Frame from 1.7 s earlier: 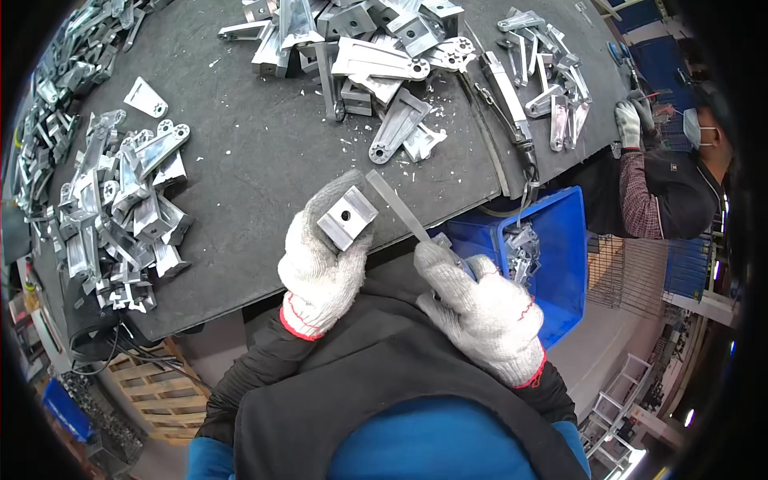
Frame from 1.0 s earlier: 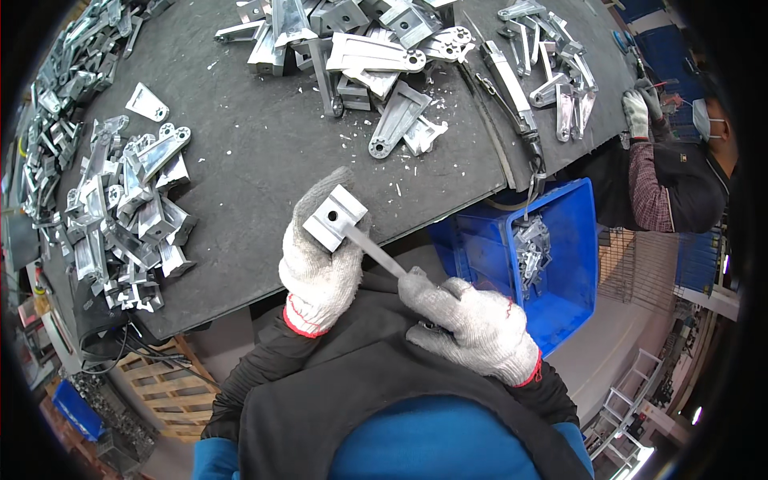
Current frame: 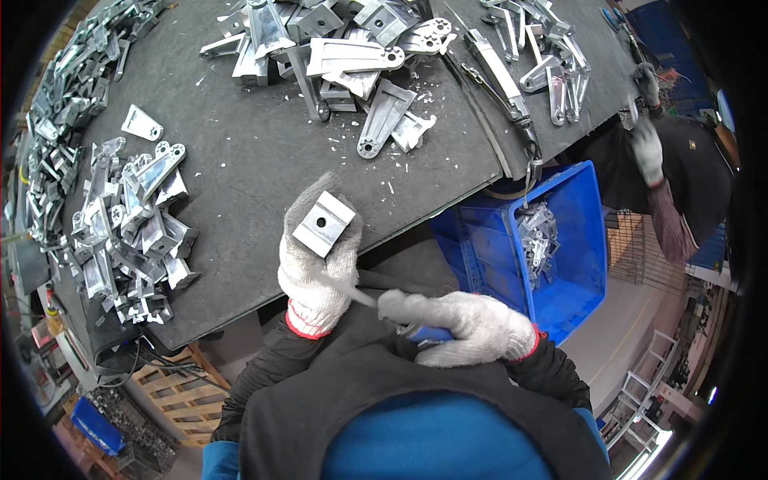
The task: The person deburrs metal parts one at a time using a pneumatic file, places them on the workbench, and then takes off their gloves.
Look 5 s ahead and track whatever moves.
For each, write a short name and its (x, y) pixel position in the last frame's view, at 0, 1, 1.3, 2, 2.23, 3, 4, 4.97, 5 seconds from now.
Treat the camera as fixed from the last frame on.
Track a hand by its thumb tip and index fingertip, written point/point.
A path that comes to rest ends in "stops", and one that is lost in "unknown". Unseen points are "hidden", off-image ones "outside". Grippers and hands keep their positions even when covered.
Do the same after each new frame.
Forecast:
pneumatic file with blue handle: (400, 319) (451, 225) (461, 157) (462, 140) (446, 135) (462, 135) (420, 264) (400, 282) (399, 286)
metal bracket: (324, 223) (323, 228) (317, 230) (538, 3) hidden hidden hidden hidden hidden
metal bracket: hidden hidden hidden hidden hidden (305, 213) (309, 227) (326, 239) (326, 239)
left hand: (354, 224)/(319, 185) (358, 231)/(327, 185) (356, 238)/(329, 190) (561, 30)/(531, 4) outside (283, 225)/(277, 193) (351, 235)/(313, 202) (358, 238)/(332, 205) (358, 238)/(332, 206)
right hand: (414, 371)/(384, 306) (429, 292)/(430, 213) (433, 209)/(451, 125) (426, 182)/(429, 120) (431, 182)/(436, 102) (446, 182)/(457, 97) (414, 332)/(414, 235) (409, 342)/(386, 269) (408, 346)/(385, 269)

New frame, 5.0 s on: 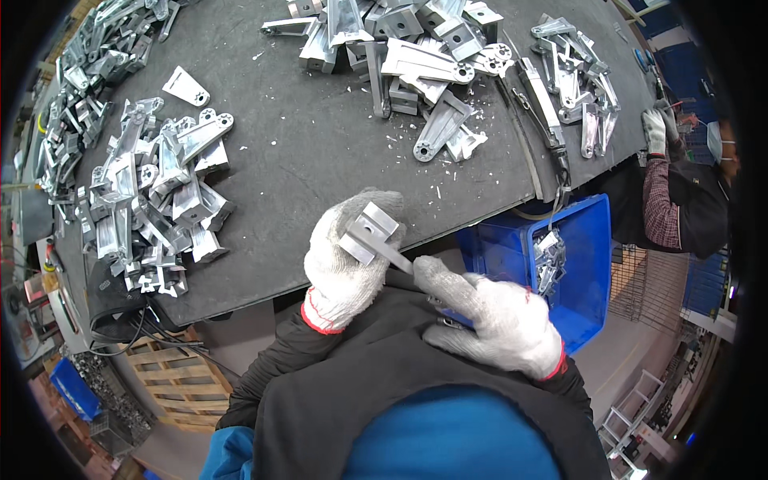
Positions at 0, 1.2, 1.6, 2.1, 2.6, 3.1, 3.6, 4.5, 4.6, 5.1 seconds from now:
pneumatic file with blue handle: (434, 286) (455, 246) (444, 278) (438, 303) (446, 288) (459, 250) (486, 161) (504, 151) stops
metal bracket: (368, 233) (381, 210) (362, 218) (357, 222) (355, 223) (357, 210) (420, 157) (538, 66) stops
left hand: (400, 236)/(379, 201) (405, 222)/(389, 188) (399, 222)/(383, 191) (399, 228)/(383, 193) (398, 227)/(380, 192) (394, 221)/(381, 191) (596, 82)/(607, 44) (552, 358)/(597, 380) (540, 366)/(584, 396) (501, 183)/(560, 156)
right hand: (434, 345)/(423, 269) (469, 278)/(449, 239) (443, 330)/(432, 282) (445, 369)/(422, 281) (446, 338)/(435, 276) (453, 290)/(440, 254) (464, 187)/(482, 134) (481, 195)/(500, 119) stops

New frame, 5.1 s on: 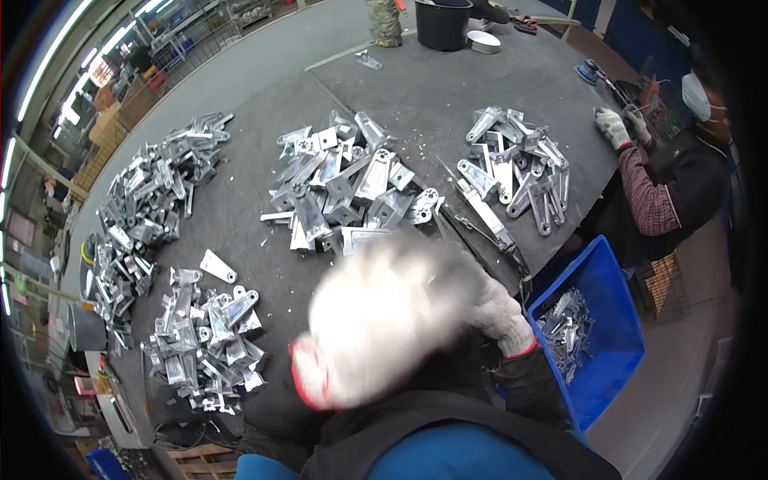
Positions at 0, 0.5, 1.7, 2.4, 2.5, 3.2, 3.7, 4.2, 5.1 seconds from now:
pneumatic file with blue handle: (458, 275) (456, 277) (406, 377) (408, 394) (413, 394) (420, 357) (422, 349) (429, 379) (420, 400)
metal bracket: hidden (351, 278) (358, 344) (357, 348) (359, 348) (364, 340) (368, 336) (354, 348) (352, 346)
left hand: (424, 321)/(461, 288) (350, 300)/(333, 240) (384, 346)/(362, 316) (385, 349)/(364, 322) (385, 349)/(365, 321) (389, 345)/(372, 316) (391, 342)/(372, 315) (380, 349)/(362, 321) (379, 345)/(361, 320)
right hand: (442, 315)/(449, 248) (443, 313)/(450, 247) (409, 418)/(385, 370) (414, 430)/(389, 368) (418, 432)/(394, 368) (438, 372)/(401, 349) (447, 364)/(401, 343) (427, 415)/(410, 374) (428, 433)/(403, 379)

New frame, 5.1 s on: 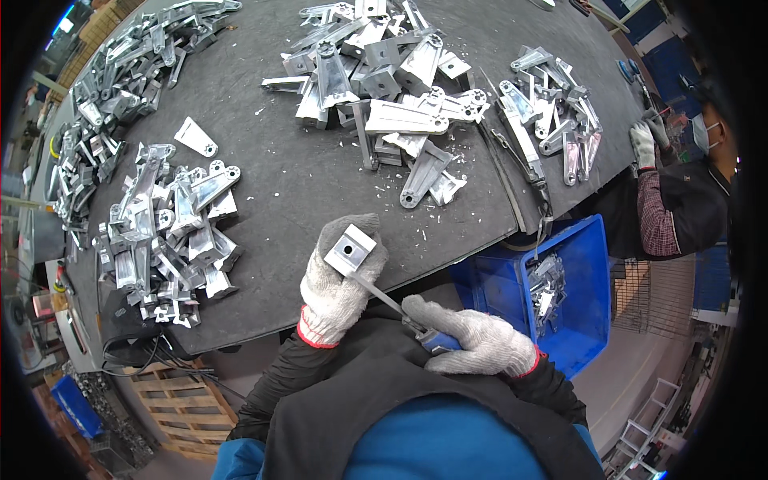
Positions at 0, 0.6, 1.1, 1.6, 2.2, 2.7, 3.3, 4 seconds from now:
pneumatic file with blue handle: (421, 330) (434, 294) (479, 229) (479, 207) (483, 204) (489, 200) (486, 202) (475, 244)
metal bracket: (349, 250) (354, 247) (462, 216) (584, 85) hidden hidden hidden hidden
metal bracket: (425, 173) (425, 173) (425, 173) (421, 175) (415, 177) (359, 215) (318, 180) (357, 254)
left hand: (382, 254)/(366, 219) (383, 251)/(368, 217) (480, 250)/(481, 210) (584, 81)/(560, 64) (436, 176)/(436, 162) (362, 201)/(365, 182) (352, 197)/(335, 147) (393, 252)/(379, 223)
right hand: (425, 372)/(404, 300) (432, 329)/(414, 284) (455, 249)/(476, 186) (461, 231)/(476, 170) (463, 240)/(480, 176) (471, 234)/(488, 166) (469, 245)/(479, 173) (447, 283)/(477, 199)

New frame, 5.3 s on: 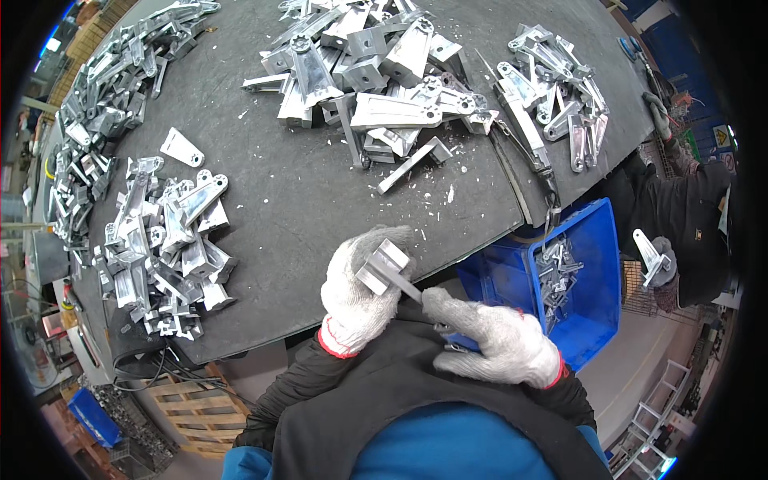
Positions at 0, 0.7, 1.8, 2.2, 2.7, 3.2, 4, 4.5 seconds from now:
pneumatic file with blue handle: (440, 316) (460, 283) (445, 309) (439, 340) (469, 265) (488, 240) (492, 232) (455, 292)
metal bracket: (383, 266) (386, 251) (371, 254) (371, 258) (385, 241) hidden hidden hidden
metal bracket: (394, 113) (394, 113) (394, 113) (394, 113) (394, 113) (394, 113) (296, 206) (360, 253)
left hand: (410, 268)/(390, 238) (407, 261)/(392, 225) (402, 256)/(387, 225) (406, 260)/(388, 226) (416, 244)/(396, 218) (595, 110)/(561, 92) (286, 223)/(269, 191) (367, 249)/(358, 213)
right hand: (435, 372)/(426, 293) (478, 289)/(441, 262) (445, 353)/(433, 306) (445, 387)/(422, 320) (461, 306)/(462, 253) (465, 262)/(487, 198) (468, 262)/(488, 197) (436, 338)/(447, 254)

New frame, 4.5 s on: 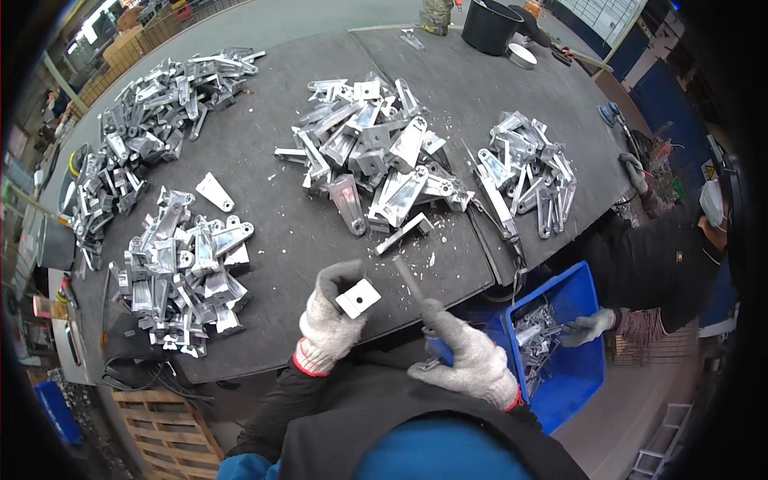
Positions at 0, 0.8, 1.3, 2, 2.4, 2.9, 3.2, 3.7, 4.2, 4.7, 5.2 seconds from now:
pneumatic file with blue handle: (433, 335) (418, 361) (425, 364) (437, 337) (427, 366) (426, 383) (435, 372) (439, 348) (470, 299) (463, 277) (466, 277)
metal bracket: (358, 299) (373, 320) (376, 321) (377, 315) (372, 316) (369, 317) (368, 316) (374, 310) (483, 259) hidden hidden
left hand: (363, 299)/(358, 268) (375, 321)/(382, 293) (376, 321)/(384, 295) (373, 311)/(379, 288) (373, 315)/(372, 290) (372, 315)/(374, 293) (373, 316)/(374, 291) (373, 310)/(378, 286) (480, 265)/(482, 227) (484, 150)/(480, 132) (398, 217)/(426, 203)
right hand: (416, 374)/(427, 304) (415, 399)/(399, 347) (423, 406)/(414, 350) (442, 363)/(428, 329) (425, 401)/(413, 358) (435, 424)/(413, 365) (429, 408)/(422, 355) (447, 374)/(428, 351) (449, 304)/(474, 249) (440, 302)/(463, 243) (440, 301)/(466, 243)

